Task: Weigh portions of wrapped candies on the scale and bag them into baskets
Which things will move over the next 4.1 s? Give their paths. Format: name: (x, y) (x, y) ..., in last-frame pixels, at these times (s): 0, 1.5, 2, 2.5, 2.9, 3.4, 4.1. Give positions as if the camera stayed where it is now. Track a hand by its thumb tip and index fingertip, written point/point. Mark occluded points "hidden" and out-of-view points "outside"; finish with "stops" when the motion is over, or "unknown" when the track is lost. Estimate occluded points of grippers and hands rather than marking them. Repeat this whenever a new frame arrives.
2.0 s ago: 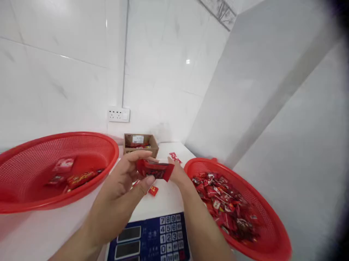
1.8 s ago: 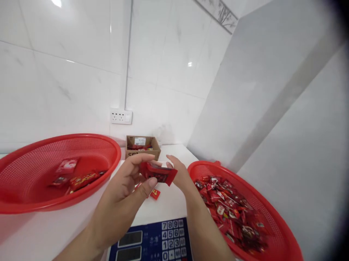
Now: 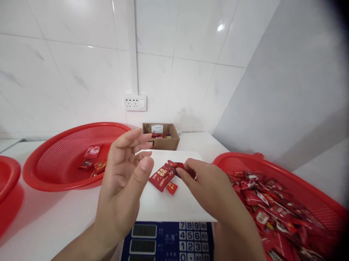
small dark red candy: (176, 168) (183, 210) stops
red jujube packet with black calligraphy: hidden hidden hidden (263, 166) (202, 206) (178, 192) (161, 157)
red jujube packet with black calligraphy: hidden hidden hidden hidden (230, 146) (218, 158) (214, 163)
long red packet with cream oval: hidden hidden hidden hidden (268, 168) (248, 180) (250, 162)
dark red packet with cream label: hidden hidden hidden hidden (183, 184) (172, 178) hidden
right hand: (178, 167)/(187, 181) (239, 230)/(221, 197) unknown

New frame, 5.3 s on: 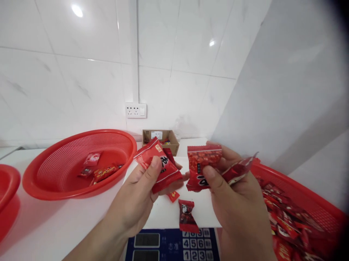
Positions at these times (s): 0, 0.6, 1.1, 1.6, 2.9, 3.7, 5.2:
red jujube packet with black calligraphy: (157, 165) (169, 182) (160, 181) (168, 196) (164, 195) (163, 192) (159, 167)
red jujube packet with black calligraphy: (203, 167) (195, 182) (196, 173) hidden (214, 198) (210, 201) (181, 191)
long red packet with cream oval: (239, 170) (218, 173) (232, 183) hidden (267, 219) (279, 217) (220, 176)
dark red packet with cream label: (170, 157) hidden hidden hidden hidden hidden (175, 181)
left hand: (159, 154)/(175, 160) (187, 184)/(190, 180) (163, 169)/(166, 164) (176, 187)/(186, 183) (194, 199)/(176, 162) (197, 204)/(179, 161) (170, 167)/(173, 151)
right hand: (203, 165)/(209, 143) (185, 173)/(184, 160) (182, 194)/(192, 147) unknown

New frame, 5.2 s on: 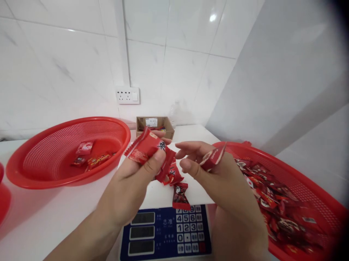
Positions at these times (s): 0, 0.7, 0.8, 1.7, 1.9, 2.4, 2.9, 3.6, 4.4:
red jujube packet with black calligraphy: (149, 151) (169, 157) (170, 157) (164, 168) (166, 175) (172, 173) (178, 169) (186, 166) (171, 192)
long red packet with cream oval: (213, 157) (218, 156) (218, 157) (214, 160) (209, 157) (207, 151) (207, 181) (227, 173) (201, 184)
dark red packet with cream label: (166, 164) (148, 168) (148, 169) (146, 173) (145, 174) (149, 179) (153, 175) (152, 177) hidden
left hand: (161, 150)/(165, 135) (164, 160)/(173, 154) (164, 160)/(172, 147) (186, 189)/(173, 153) (188, 198)/(171, 151) (192, 198)/(181, 158) (172, 183)/(181, 163) (178, 176)/(181, 157) (160, 149)/(175, 139)
right hand: (175, 158)/(172, 146) (184, 160)/(180, 162) (182, 161)/(173, 160) (181, 164)/(170, 157) (179, 165)/(167, 162) (181, 157)/(173, 159) (169, 186)/(168, 141) (176, 178)/(175, 153) (159, 205)/(160, 193)

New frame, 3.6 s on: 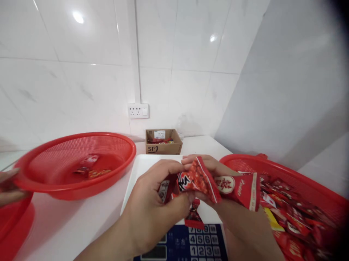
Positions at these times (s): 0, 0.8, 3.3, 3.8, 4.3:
flat red packet with gold characters: hidden hidden (261, 215) (192, 177) (173, 167)
red jujube packet with black calligraphy: (197, 180) (186, 204) hidden hidden hidden
red jujube packet with black calligraphy: (184, 190) (184, 190) (184, 190) (173, 172) (165, 160)
long red packet with cream oval: (238, 188) (212, 198) outside outside outside
dark red packet with cream label: (165, 189) hidden (331, 150) (322, 149) (331, 153)
red plastic basket: (76, 165) hidden (39, 190) (48, 187) (48, 187)
left hand: (190, 190)/(193, 170) (173, 163)/(186, 153) (113, 182)/(107, 165) unknown
right hand: (189, 191)/(187, 167) (175, 216)/(174, 204) unknown

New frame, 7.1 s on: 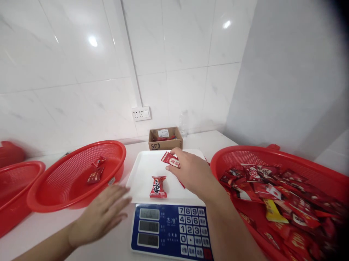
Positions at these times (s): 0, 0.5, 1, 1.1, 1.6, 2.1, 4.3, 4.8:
long red packet with cream oval: (172, 161) (168, 187) stops
left hand: (120, 212)/(130, 197) (109, 256)/(129, 230) (112, 252)/(130, 229) (113, 251)/(130, 230) (114, 245)/(130, 229) (115, 239)/(129, 226) unknown
right hand: (170, 166)/(171, 161) (158, 177)/(153, 165) (161, 173)/(152, 167) (166, 169)/(160, 160) (205, 234)/(199, 217) outside (254, 238)/(220, 195) (237, 203)/(230, 201)

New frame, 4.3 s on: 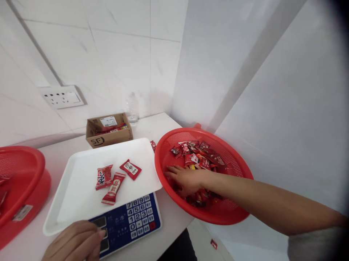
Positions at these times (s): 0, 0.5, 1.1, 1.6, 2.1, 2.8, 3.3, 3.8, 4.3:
small orange-red candy: hidden hidden hidden (171, 159) (140, 169) (120, 180) (117, 179) stops
flat red packet with gold characters: hidden hidden hidden (156, 165) (127, 187) stops
slim dark brown and red candy: hidden hidden hidden hidden hidden hidden (148, 179) (126, 211) (139, 196)
right hand: (182, 197)/(164, 174) (175, 176)/(171, 175) (174, 184)/(170, 183) (161, 161)/(166, 160) (130, 171)/(130, 162) (130, 180)/(128, 179) (146, 180)/(136, 163) (126, 222)/(116, 207) (135, 199)/(139, 208)

